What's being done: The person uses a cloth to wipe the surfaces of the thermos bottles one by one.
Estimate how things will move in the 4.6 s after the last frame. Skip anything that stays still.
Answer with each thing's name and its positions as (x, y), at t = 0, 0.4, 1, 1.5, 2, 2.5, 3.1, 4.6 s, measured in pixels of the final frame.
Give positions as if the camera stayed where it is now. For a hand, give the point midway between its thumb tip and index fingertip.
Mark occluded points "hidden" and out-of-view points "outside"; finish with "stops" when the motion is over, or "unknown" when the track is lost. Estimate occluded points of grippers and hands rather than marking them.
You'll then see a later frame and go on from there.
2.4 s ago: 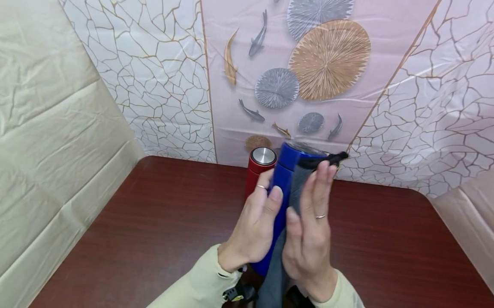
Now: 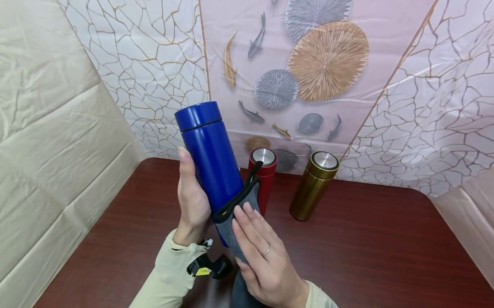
blue thermos bottle: (216, 169) (211, 167) (284, 215) (251, 179) (232, 175) (284, 213) (249, 181) (257, 186)
gray cloth with black trim: (232, 226) (229, 225) (293, 225) (251, 215) (233, 224) (288, 231) (245, 220) (257, 215)
left hand: (203, 144) (199, 147) (288, 181) (247, 157) (221, 147) (288, 177) (240, 154) (259, 162)
right hand: (242, 238) (238, 236) (308, 184) (260, 217) (242, 231) (309, 185) (254, 223) (267, 211)

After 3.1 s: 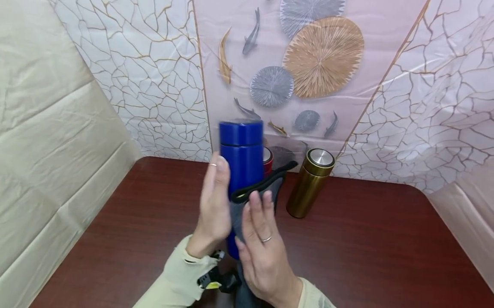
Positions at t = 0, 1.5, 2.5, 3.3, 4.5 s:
blue thermos bottle: (244, 180) (246, 183) (201, 164) (207, 168) (205, 175)
gray cloth with black trim: (240, 218) (252, 213) (263, 217) (320, 197) (330, 193)
left hand: (235, 152) (254, 160) (199, 131) (217, 157) (209, 153)
right hand: (249, 221) (262, 209) (279, 197) (344, 162) (358, 161)

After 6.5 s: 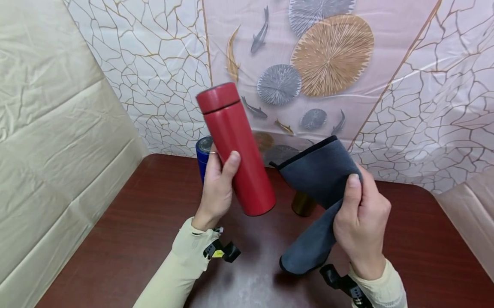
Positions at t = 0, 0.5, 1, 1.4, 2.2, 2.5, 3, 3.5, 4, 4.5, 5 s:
red thermos bottle: (239, 151) (214, 150) (220, 156) (286, 190) (256, 171) (241, 162) (289, 194) (299, 206) (242, 164) (271, 179) (302, 206)
gray cloth with black trim: (324, 192) (267, 223) (251, 217) (293, 228) (269, 214) (253, 219) (297, 210) (311, 214) (248, 221) (273, 209) (313, 217)
left hand: (242, 142) (217, 142) (216, 144) (282, 170) (252, 153) (234, 148) (290, 178) (301, 188) (237, 148) (270, 162) (307, 191)
right hand: (352, 167) (275, 210) (256, 222) (307, 190) (275, 210) (259, 221) (308, 196) (332, 182) (255, 225) (281, 209) (341, 181)

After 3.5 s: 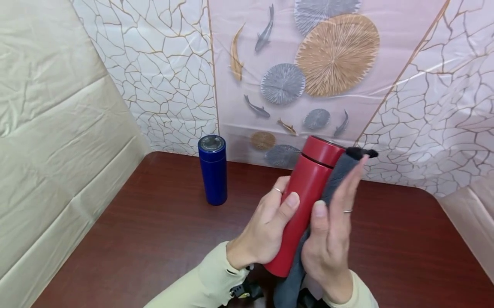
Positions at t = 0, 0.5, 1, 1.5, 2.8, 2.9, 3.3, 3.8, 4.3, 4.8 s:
red thermos bottle: (303, 205) (244, 163) (273, 178) (305, 207) (246, 161) (245, 160) (232, 154) (255, 168) (308, 207) (274, 183)
gray cloth with black trim: (315, 214) (251, 220) (276, 208) (316, 217) (270, 217) (274, 217) (246, 218) (263, 213) (319, 218) (278, 210)
left hand: (304, 188) (241, 147) (274, 161) (311, 191) (240, 146) (239, 144) (228, 141) (247, 147) (310, 186) (274, 162)
right hand: (337, 182) (257, 224) (284, 208) (345, 182) (275, 217) (277, 220) (254, 226) (271, 211) (343, 177) (286, 205)

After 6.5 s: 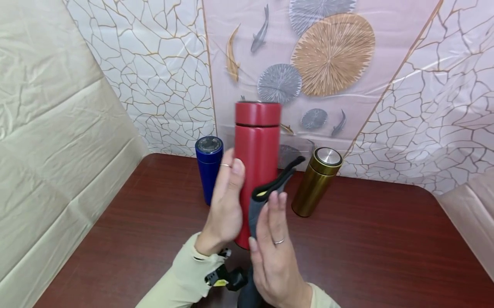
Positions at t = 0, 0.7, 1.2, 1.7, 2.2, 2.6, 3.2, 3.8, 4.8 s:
red thermos bottle: (255, 173) (267, 180) (301, 208) (270, 180) (248, 167) (242, 168) (217, 161) (290, 207) (231, 168)
gray cloth with black trim: (255, 218) (268, 213) (313, 219) (269, 213) (255, 216) (263, 222) (235, 222) (301, 211) (237, 225)
left hand: (253, 154) (265, 160) (306, 189) (270, 163) (247, 150) (238, 150) (212, 142) (293, 182) (224, 149)
right hand: (264, 221) (274, 212) (335, 177) (277, 212) (262, 216) (267, 220) (245, 233) (307, 198) (245, 234)

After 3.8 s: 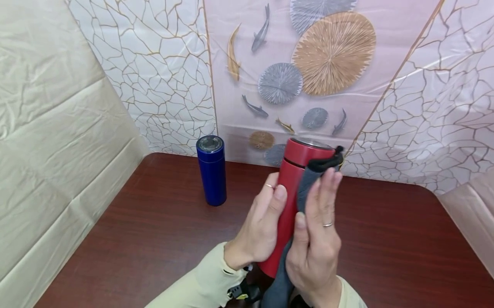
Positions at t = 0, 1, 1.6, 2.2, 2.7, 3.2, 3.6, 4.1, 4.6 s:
red thermos bottle: (290, 205) (231, 166) (277, 193) (288, 206) (233, 165) (249, 175) (290, 208) (283, 203) (238, 168)
gray cloth with black trim: (301, 210) (237, 224) (284, 209) (300, 207) (239, 222) (253, 214) (305, 207) (295, 205) (242, 223)
left hand: (293, 181) (225, 147) (279, 168) (292, 179) (227, 147) (246, 152) (296, 182) (288, 176) (234, 147)
right hand: (307, 197) (245, 233) (293, 201) (311, 192) (247, 230) (260, 217) (316, 182) (303, 193) (249, 228)

